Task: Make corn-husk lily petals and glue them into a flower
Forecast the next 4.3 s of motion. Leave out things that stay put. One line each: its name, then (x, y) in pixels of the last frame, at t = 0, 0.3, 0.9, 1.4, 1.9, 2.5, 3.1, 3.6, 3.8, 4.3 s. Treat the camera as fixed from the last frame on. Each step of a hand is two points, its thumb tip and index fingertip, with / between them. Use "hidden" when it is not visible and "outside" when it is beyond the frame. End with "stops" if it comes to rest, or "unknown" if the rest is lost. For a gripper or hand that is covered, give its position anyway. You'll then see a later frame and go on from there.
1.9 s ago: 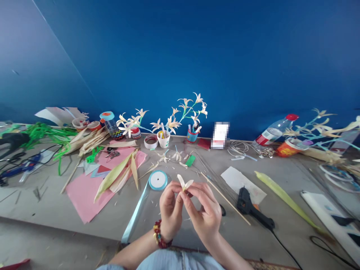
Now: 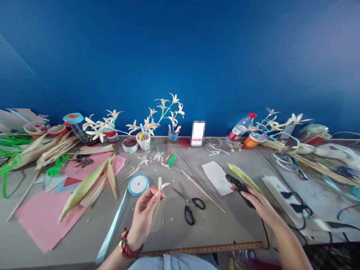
corn-husk flower stem with petal: (160, 188) (162, 188) (160, 190) (157, 189) (158, 190) (156, 189) (154, 188) (156, 189) (153, 190) (146, 192)
black hot glue gun: (238, 186) (240, 187) (220, 191) (225, 182) (226, 189) stops
loose corn-husk petal: (166, 184) (168, 189) (166, 198) stops
left hand: (158, 193)/(159, 199) (161, 193)/(162, 198) (159, 195)/(160, 202) (155, 195)/(157, 200) (157, 195)/(157, 201) (154, 195)/(155, 201) (154, 196)/(154, 199) (155, 196)/(155, 201) (153, 196)/(154, 201) (143, 198)/(146, 205)
right hand: (243, 191)/(238, 188) (243, 191)/(232, 191) (227, 197)/(208, 197) (227, 190)/(228, 183) (204, 194)/(199, 192) (184, 174)/(179, 173) (229, 157)/(226, 158) (224, 167)/(222, 169) (205, 164)/(202, 158) (155, 158)/(149, 154)

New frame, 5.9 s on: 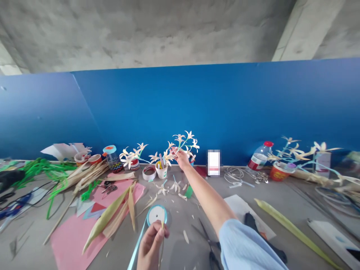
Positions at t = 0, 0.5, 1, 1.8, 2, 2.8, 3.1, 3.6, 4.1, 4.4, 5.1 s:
corn-husk flower stem with petal: (163, 223) (164, 222) (162, 221) (173, 219) (170, 217) (164, 218) (163, 218) (164, 218) (164, 219) (168, 220) (166, 217)
blue and red pen holder: (191, 165) (191, 165) (191, 165) (191, 165) (191, 165) (188, 166) (186, 166) (184, 165) stops
white pen: hidden hidden hidden hidden hidden hidden hidden hidden hidden (190, 170) (199, 151)
left hand: (163, 227)/(165, 238) (162, 227)/(165, 237) (161, 225)/(164, 236) (172, 226)/(173, 234) (171, 225)/(171, 234) (164, 225)/(165, 234) (162, 224)/(164, 234) (163, 224)/(165, 234) (162, 226)/(165, 235) (167, 226)/(169, 236) (165, 223)/(168, 232)
right hand: (173, 148)/(172, 147) (172, 149)/(171, 147) (166, 153)/(165, 151) (235, 173)/(235, 170) (210, 173)/(212, 170) (195, 167)/(197, 165) (191, 167)/(193, 165) (185, 165)/(186, 162) (186, 173)/(185, 168) (192, 178)/(191, 173) (196, 154)/(197, 150)

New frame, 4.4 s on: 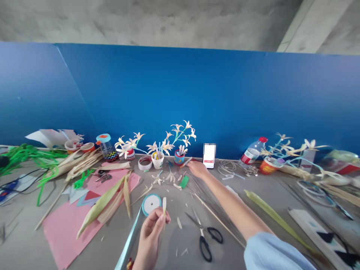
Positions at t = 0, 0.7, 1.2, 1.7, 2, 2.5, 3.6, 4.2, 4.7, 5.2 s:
corn-husk flower stem with petal: (164, 208) (163, 205) (159, 206) (156, 207) (160, 204) (159, 205) (178, 216) (178, 217) (179, 217) (183, 222)
translucent glue stick: (239, 176) (239, 176) (239, 176) (239, 176) (239, 176) (239, 176) (239, 176) (238, 175) (253, 170) (206, 233)
white pen: (186, 162) (196, 143) hidden hidden hidden hidden hidden hidden hidden hidden
left hand: (163, 214)/(165, 223) (161, 211)/(164, 219) (158, 212)/(160, 221) (155, 210)/(157, 219) (160, 209)/(162, 219) (159, 210)/(161, 220) (175, 221)/(177, 230) (177, 224)/(178, 232) (176, 222)/(178, 229) (181, 229)/(183, 238)
right hand: (188, 169)/(187, 165) (193, 146)/(195, 142) (180, 162)/(180, 158) unknown

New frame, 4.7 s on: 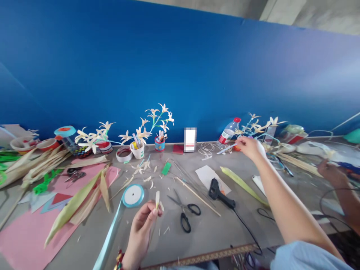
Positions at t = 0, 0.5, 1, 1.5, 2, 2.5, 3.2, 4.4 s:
corn-husk flower stem with petal: (157, 202) (162, 207) (172, 217) (162, 206) (173, 218) (175, 219) (173, 217) (161, 219)
black hot glue gun: (217, 192) (217, 192) (217, 192) (216, 191) (217, 191) (231, 186) (210, 179) (183, 186)
translucent glue stick: (227, 149) (183, 212) (168, 220) (158, 215) (166, 221) (169, 225) (167, 224) (142, 252)
white paper card: (211, 178) (211, 178) (211, 178) (211, 178) (211, 178) (220, 177) (199, 177) (199, 177)
left hand: (155, 208)/(157, 214) (159, 214)/(161, 222) (167, 221)/(172, 229) (161, 214)/(164, 217) (168, 223)/(173, 231) (170, 226)/(174, 234) (168, 224)/(173, 231) (159, 229)/(160, 238)
right hand: (234, 139)/(236, 141) (205, 209)/(201, 210) (184, 234)/(184, 232) (222, 201)/(219, 195) (222, 200)/(221, 192) (231, 185)/(225, 189) (209, 184)/(211, 182) (185, 196)/(186, 189)

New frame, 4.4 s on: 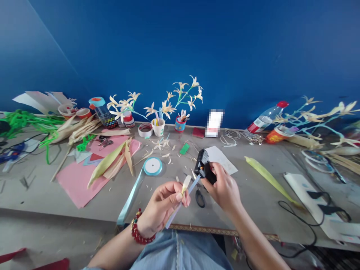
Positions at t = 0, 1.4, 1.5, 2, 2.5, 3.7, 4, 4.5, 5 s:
corn-husk flower stem with petal: (185, 187) (193, 198) (195, 190) (185, 185) (191, 181) (179, 178) stops
black hot glue gun: (204, 166) (197, 172) (199, 172) (206, 171) (203, 171) (193, 171) stops
translucent glue stick: (183, 201) (178, 174) (179, 172) (173, 170) stops
thin metal wire: hidden hidden hidden hidden hidden (223, 176) (221, 176) (236, 182) (239, 197)
left hand: (184, 194)/(183, 202) (184, 200)/(191, 204) (185, 196)/(190, 200) (183, 189)/(185, 195) (191, 188)/(190, 191) (180, 185)/(180, 189) (180, 184)/(179, 189) (180, 181)/(180, 185) (181, 183)/(181, 189)
right hand: (205, 176)/(207, 169) (194, 178)/(194, 177) (194, 178)/(196, 176) (201, 179)/(193, 174) (196, 179)/(187, 174) (238, 182)/(232, 182) (236, 182)/(231, 183) (240, 181)/(240, 184) (224, 191)/(223, 190)

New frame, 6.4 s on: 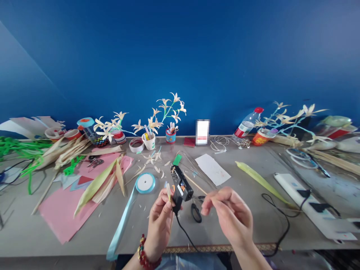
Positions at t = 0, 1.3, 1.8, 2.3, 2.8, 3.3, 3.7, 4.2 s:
corn-husk flower stem with petal: (169, 194) (169, 197) (174, 199) (176, 204) (176, 203) (176, 204) (175, 202) (192, 192)
black hot glue gun: (182, 186) (180, 185) (184, 186) (183, 187) (182, 186) (182, 186) (182, 186) (200, 181)
thin metal wire: (217, 200) (236, 208) hidden hidden hidden hidden hidden hidden
left hand: (170, 201)/(172, 204) (169, 203)/(171, 208) (171, 205)/(175, 211) (173, 212)/(177, 217) (172, 211)/(176, 217) (172, 211)/(176, 217) (172, 209)/(176, 214) (190, 199)/(193, 204)
right hand: (214, 200)/(214, 205) (240, 203)/(246, 215) (225, 197)/(226, 192) (194, 192)/(192, 189) (193, 190)/(191, 187) (192, 189)/(192, 186) (192, 190)/(190, 182) (196, 193)/(194, 188)

